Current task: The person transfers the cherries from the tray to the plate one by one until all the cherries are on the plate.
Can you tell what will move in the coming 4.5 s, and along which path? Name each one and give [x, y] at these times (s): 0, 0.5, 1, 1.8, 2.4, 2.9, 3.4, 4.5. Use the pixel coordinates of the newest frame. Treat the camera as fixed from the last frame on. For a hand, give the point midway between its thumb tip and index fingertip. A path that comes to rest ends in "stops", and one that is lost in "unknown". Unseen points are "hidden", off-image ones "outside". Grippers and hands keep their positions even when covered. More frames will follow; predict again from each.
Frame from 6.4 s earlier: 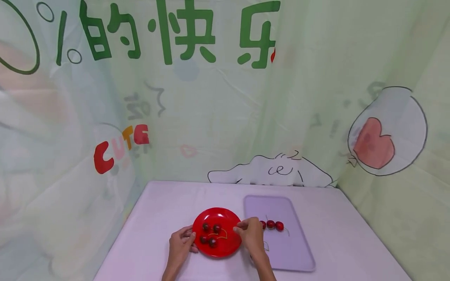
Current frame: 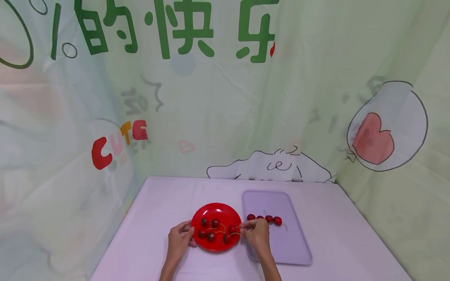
right hand: [252, 227] [251, 227] [248, 224] [246, 223] [246, 223] [247, 223] [257, 219] [295, 226]

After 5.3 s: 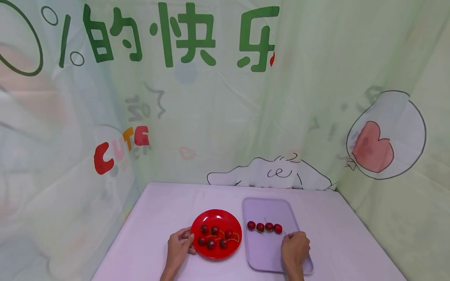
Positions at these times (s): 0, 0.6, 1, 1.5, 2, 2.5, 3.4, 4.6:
single red cherry with stem: [278, 229] [278, 230] [279, 231] [280, 232] [279, 232] [280, 231] [280, 228] [265, 224]
right hand: [298, 237] [300, 238] [302, 239] [302, 239] [303, 240] [303, 239] [301, 239] [284, 232]

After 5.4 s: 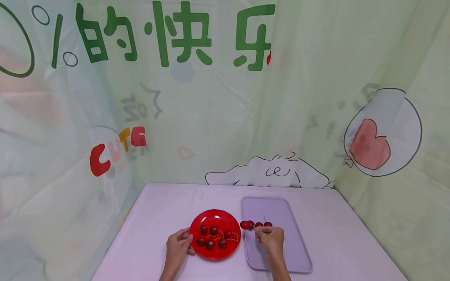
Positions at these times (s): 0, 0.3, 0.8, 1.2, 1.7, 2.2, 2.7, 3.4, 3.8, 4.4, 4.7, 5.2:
single red cherry with stem: [245, 225] [240, 225] [237, 225] [231, 226] stops
right hand: [266, 229] [263, 229] [259, 227] [253, 227] [249, 225] [249, 227] [250, 227] [253, 226] [260, 225] [286, 223] [288, 223] [284, 214]

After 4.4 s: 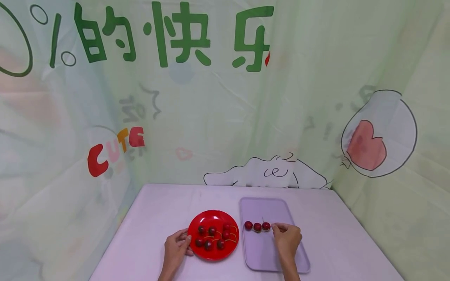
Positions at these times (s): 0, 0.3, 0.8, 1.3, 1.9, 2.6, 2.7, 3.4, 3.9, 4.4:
single red cherry with stem: [266, 226] [266, 226] [266, 226] [266, 226] [266, 226] [268, 228] [268, 229] [271, 230] [274, 234] [279, 237]
right hand: [284, 223] [286, 224] [282, 214] [276, 213] [274, 216] [277, 216] [277, 216] [287, 218] [292, 223] [295, 227]

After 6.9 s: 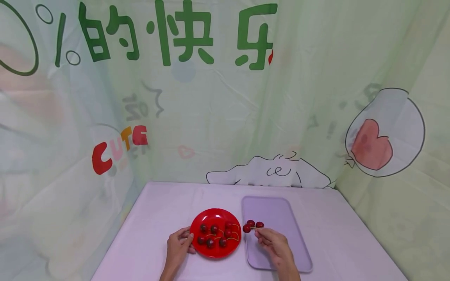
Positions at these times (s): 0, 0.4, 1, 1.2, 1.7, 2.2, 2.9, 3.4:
single red cherry with stem: [247, 229] [243, 227] [239, 226] [238, 224] [234, 222] [230, 221] [225, 222] [225, 222]
right hand: [268, 228] [264, 229] [259, 227] [257, 226] [253, 224] [249, 223] [245, 222] [242, 222]

